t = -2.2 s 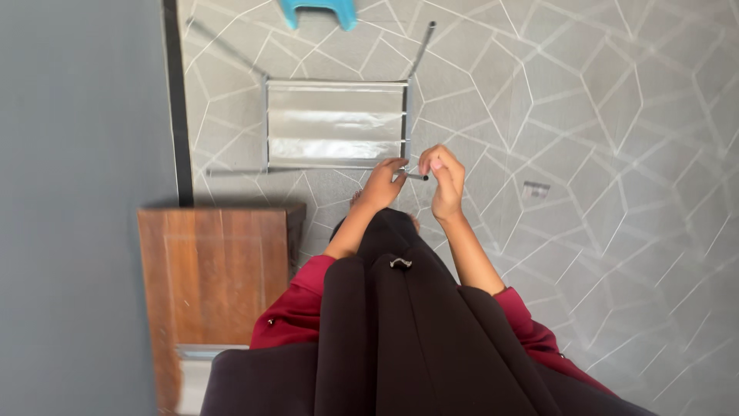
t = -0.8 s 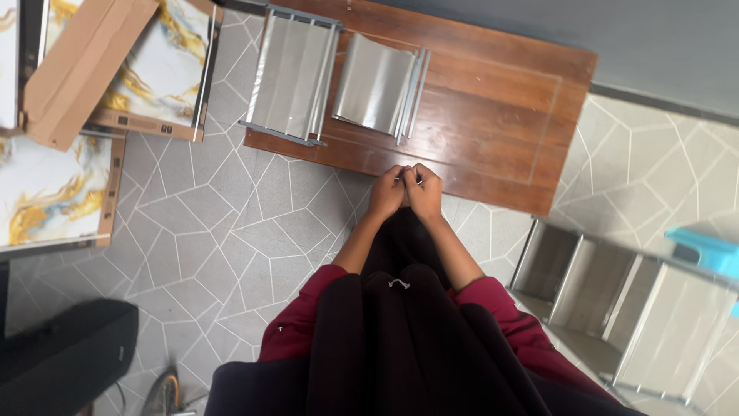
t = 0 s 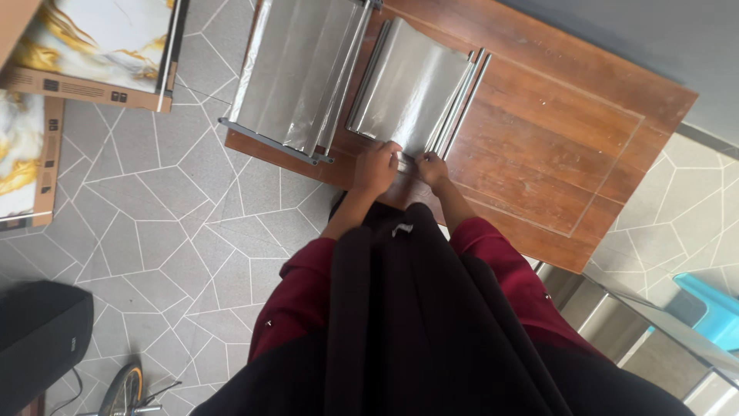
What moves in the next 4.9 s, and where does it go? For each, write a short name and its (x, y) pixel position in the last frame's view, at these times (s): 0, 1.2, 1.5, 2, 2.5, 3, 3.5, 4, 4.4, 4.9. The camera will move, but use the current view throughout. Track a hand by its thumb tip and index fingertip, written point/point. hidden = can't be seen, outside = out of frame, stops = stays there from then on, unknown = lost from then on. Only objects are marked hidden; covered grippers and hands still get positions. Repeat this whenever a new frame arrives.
grey fabric cover sheet: (416, 98) (448, 176) (496, 239) outside outside outside outside outside outside outside
left hand: (395, 155)/(398, 150) (425, 175)/(411, 163) (508, 228)/(496, 211) outside outside outside outside outside outside outside
right hand: (418, 156)/(420, 157) (448, 221)/(478, 178) (431, 329)/(511, 285) outside outside outside outside outside outside outside

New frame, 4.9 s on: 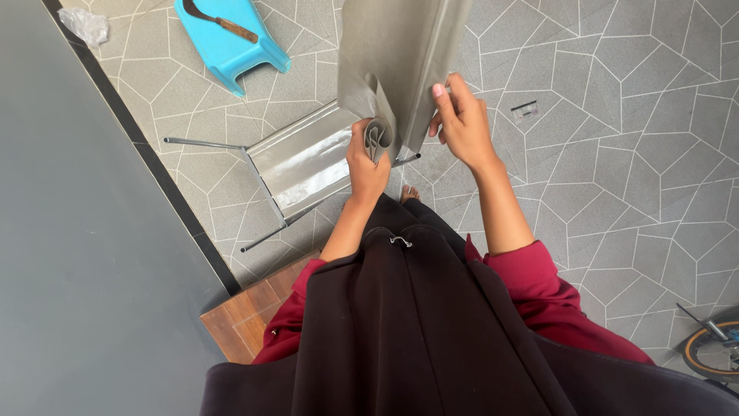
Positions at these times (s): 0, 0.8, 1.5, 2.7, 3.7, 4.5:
grey fabric cover sheet: (398, 67) (386, 77) (378, 115) (427, 107) (320, 41) (232, 46)
left hand: (382, 141)/(375, 124) (380, 152)/(373, 136) (380, 155)/(364, 148) (432, 110)/(428, 74) (247, 31)/(246, 12) (103, 124)/(108, 112)
right hand: (434, 87)/(430, 88) (424, 124)/(423, 127) (405, 163)/(408, 159) (462, 99)/(456, 84) (310, 27)/outside (197, 145)/(181, 110)

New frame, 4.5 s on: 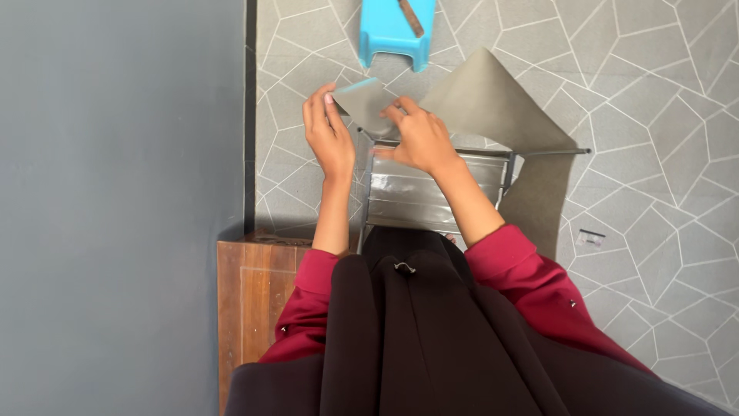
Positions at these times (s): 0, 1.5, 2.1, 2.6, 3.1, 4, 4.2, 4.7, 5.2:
grey fabric cover sheet: (485, 106) (464, 178) (458, 174) (453, 172) (459, 171) (459, 176) (460, 177) (453, 172) (462, 155)
left hand: (327, 98)/(334, 86) (328, 249)/(330, 236) (354, 236)/(353, 229) (367, 280)/(349, 253) (367, 253)/(361, 246) (362, 254)/(349, 240) (359, 256)/(352, 247) (357, 261)/(354, 264) (361, 248)/(356, 246)
right hand: (379, 156)/(385, 116) (353, 226)/(366, 221) (344, 242)/(362, 234) (354, 234)/(368, 234) (359, 232)/(373, 236) (353, 258)/(364, 255) (352, 260)/(363, 258) (351, 261)/(363, 260) (356, 249)/(359, 242)

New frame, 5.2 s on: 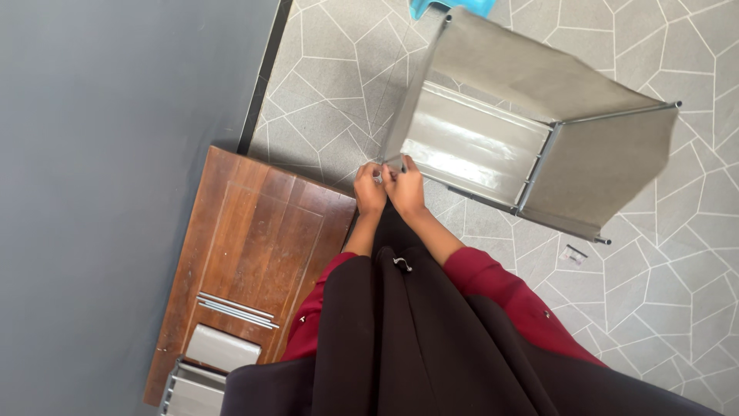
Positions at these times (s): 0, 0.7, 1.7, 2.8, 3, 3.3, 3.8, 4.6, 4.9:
grey fabric cover sheet: (548, 79) (572, 200) stops
grey fabric shelf panel with plastic ends: (194, 395) (194, 395) (194, 395) (194, 395) (194, 395) (194, 395) (208, 403) outside outside
left hand: (385, 172)/(381, 169) (390, 165)/(378, 171) (395, 213)/(392, 205) outside outside outside outside/(229, 414) outside outside
right hand: (385, 167)/(391, 161) (523, 215)/(547, 227) (457, 192)/(454, 190) outside outside (216, 408)/(219, 402) (220, 399)/(225, 388) outside outside

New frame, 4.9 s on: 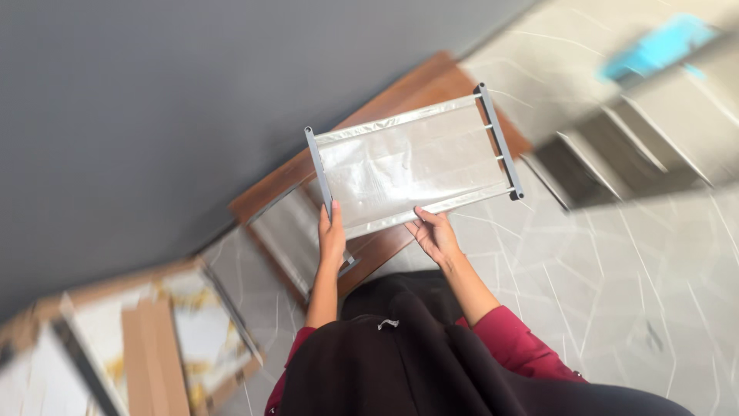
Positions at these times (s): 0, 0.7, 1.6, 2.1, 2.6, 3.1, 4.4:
grey fabric shelf panel with plastic ends: (413, 164) outside outside outside outside outside outside
left hand: (334, 202)/(335, 196) (648, 119)/(637, 117) outside outside outside outside outside
right hand: (420, 210)/(421, 199) (719, 194)/(706, 189) outside outside outside outside outside

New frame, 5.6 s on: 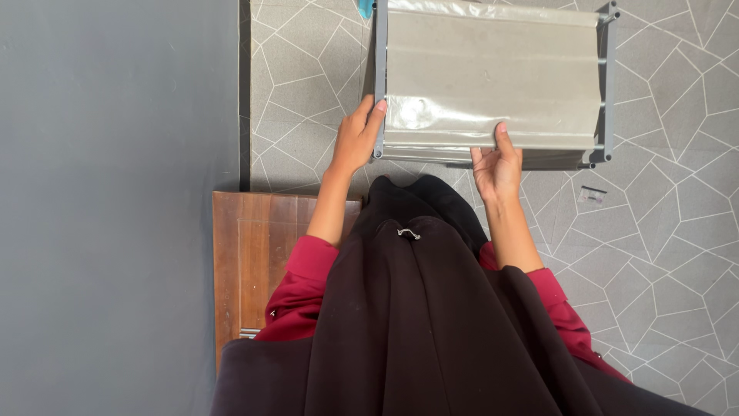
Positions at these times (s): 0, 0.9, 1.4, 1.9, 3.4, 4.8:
grey fabric shelf panel with plastic ends: (493, 76) (497, 75) (494, 76) (494, 82) (511, 81) (517, 75)
left hand: (382, 103)/(384, 112) (385, 120)/(375, 137) (386, 126)/(387, 148) (381, 125)/(369, 128) (522, 131)/(517, 124) (598, 141)/(555, 187)
right hand: (501, 124)/(496, 123) (502, 125)/(497, 126) (501, 125)/(494, 126) (540, 129)/(542, 123) (581, 170)/(586, 166) (617, 124)/(597, 132)

